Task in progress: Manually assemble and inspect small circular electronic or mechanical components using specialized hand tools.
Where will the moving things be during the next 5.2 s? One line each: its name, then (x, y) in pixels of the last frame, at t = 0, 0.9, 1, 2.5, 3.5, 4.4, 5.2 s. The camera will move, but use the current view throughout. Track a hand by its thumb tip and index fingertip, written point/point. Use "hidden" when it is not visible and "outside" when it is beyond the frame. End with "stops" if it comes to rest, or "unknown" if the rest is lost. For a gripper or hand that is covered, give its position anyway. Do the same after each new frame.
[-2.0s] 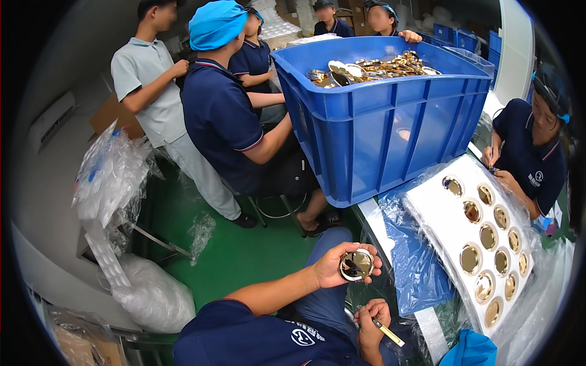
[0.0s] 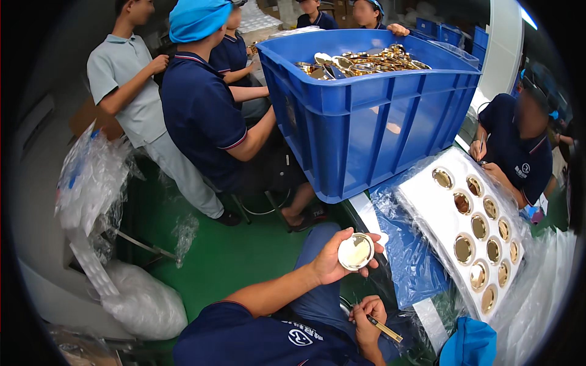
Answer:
round gold metal cap: (356, 252) (360, 250) (359, 250) (362, 253) (354, 262) (373, 282) (369, 296)
gold utility knife: (379, 325) (377, 329) (377, 329) (378, 331) (378, 336) (399, 331) (376, 342)
left hand: (351, 229)/(379, 237) (353, 232)/(383, 231) (351, 230)/(382, 232) (358, 228)/(387, 237) (348, 236)/(378, 243) (374, 257)/(396, 265) (377, 276)/(395, 289)
right hand: (356, 306)/(367, 311) (355, 309)/(366, 314) (355, 309)/(366, 314) (353, 311)/(365, 317) (356, 315)/(368, 321) (385, 305)/(396, 313) (367, 314)/(375, 324)

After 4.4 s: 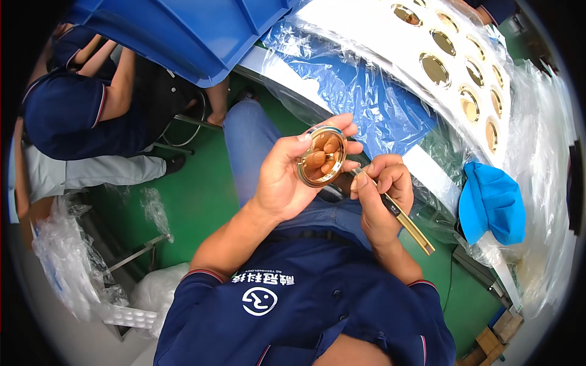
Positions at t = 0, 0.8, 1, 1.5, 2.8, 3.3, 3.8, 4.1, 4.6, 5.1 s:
round gold metal cap: (322, 156) (328, 179) (331, 180) (335, 181) (352, 176) stops
gold utility knife: (396, 211) (372, 236) (371, 237) (369, 238) (374, 238) (370, 239) (379, 234) (377, 236) (372, 236) (372, 235)
left hand: (302, 122)/(345, 116) (323, 146)/(362, 152) (324, 149)/(364, 154) (329, 153)/(365, 158) (347, 166)/(370, 163) stops
right hand: (360, 179)/(380, 186) (341, 199)/(359, 211) (342, 200)/(358, 214) (341, 200)/(357, 216) (346, 198)/(361, 214) (341, 199)/(358, 217) (349, 201)/(367, 211) (349, 201)/(367, 211) (345, 197)/(360, 211) (343, 198)/(361, 214)

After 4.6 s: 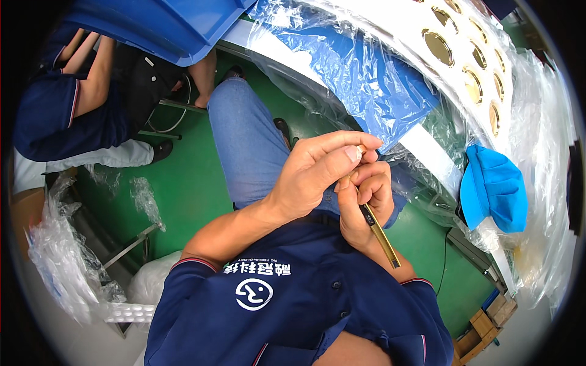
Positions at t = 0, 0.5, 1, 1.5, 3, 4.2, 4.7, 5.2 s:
gold utility knife: (373, 222) (372, 221) (377, 220) (375, 220) (379, 212) (377, 219) (375, 220) (370, 221)

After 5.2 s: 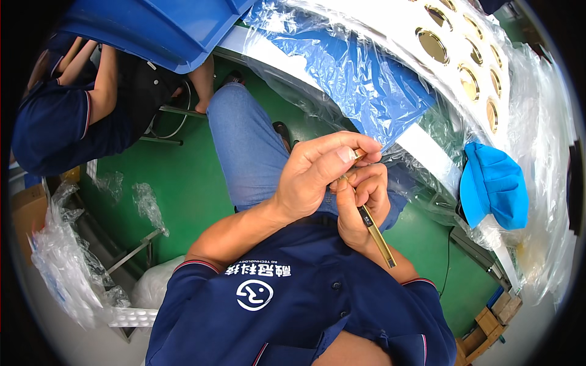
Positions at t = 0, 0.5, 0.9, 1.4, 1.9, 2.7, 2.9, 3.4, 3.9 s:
round gold metal cap: (353, 159) (353, 160) (356, 159) (355, 160) (355, 158) (358, 160) (358, 161) (357, 161) (339, 151)
gold utility knife: (369, 222) (372, 221) (375, 221) (375, 220) (378, 216) (375, 222) (375, 222) (380, 218) (386, 215)
left hand: (341, 152)/(371, 148) (340, 153)/(370, 149) (347, 152)/(372, 149) (346, 155)/(372, 150) (347, 153)/(373, 149) (351, 154)/(374, 150) (351, 156)/(374, 152) (348, 155)/(372, 153) (323, 119)/(363, 116)
right hand: (340, 181)/(356, 197) (340, 183)/(356, 198) (347, 181)/(362, 196) (344, 180)/(358, 196) (345, 180)/(360, 195) (346, 179)/(359, 198) (345, 180)/(359, 198) (345, 183)/(363, 197) (358, 180)/(377, 191)

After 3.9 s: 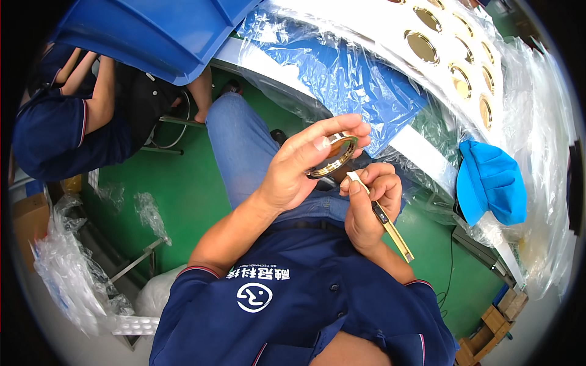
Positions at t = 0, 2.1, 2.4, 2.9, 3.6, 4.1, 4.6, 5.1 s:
round gold metal cap: (332, 156) (335, 157) (344, 159) (345, 160) stops
gold utility knife: (382, 216) (385, 209) (379, 215) (374, 216) (368, 219) (374, 220) (372, 220) (375, 215)
left hand: (315, 125)/(355, 120) (312, 133)/(364, 131) (318, 148)/(363, 136) (330, 154)/(365, 140) (331, 155)/(365, 148) (334, 157)/(366, 148) stops
right hand: (353, 183)/(372, 194) (356, 177)/(374, 188) (347, 183)/(365, 194) (344, 180)/(361, 193) (341, 183)/(358, 199) (346, 183)/(362, 198) (345, 184)/(359, 200) (345, 182)/(362, 196)

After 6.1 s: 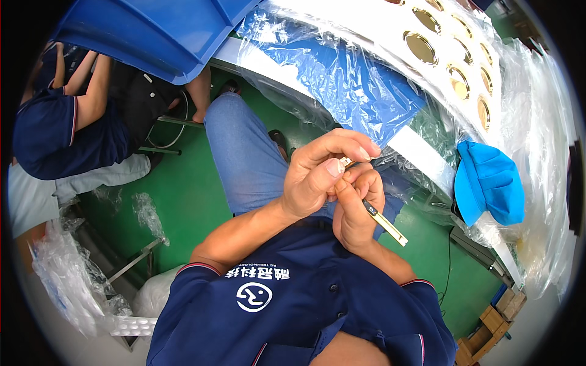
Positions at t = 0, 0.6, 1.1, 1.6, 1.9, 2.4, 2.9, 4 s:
round gold metal cap: (343, 166) (344, 160) (314, 142) (303, 137) (300, 135) (286, 132) (283, 136) (311, 142)
gold utility knife: (375, 212) (378, 205) (374, 192) (373, 193) (375, 191) (371, 190) (370, 197) (382, 204)
left hand: (334, 162)/(362, 156) (332, 153)/(359, 141) (291, 124)/(333, 102) (281, 115)/(320, 98) (280, 113)/(317, 93) (265, 116)/(307, 96) (260, 119)/(304, 98) (283, 117)/(333, 105)
right hand: (340, 184)/(358, 195) (347, 180)/(366, 188) (346, 172)/(363, 177) (339, 171)/(357, 173) (340, 168)/(359, 171) (333, 169)/(352, 170) (332, 178)/(351, 180) (344, 176)/(368, 182)

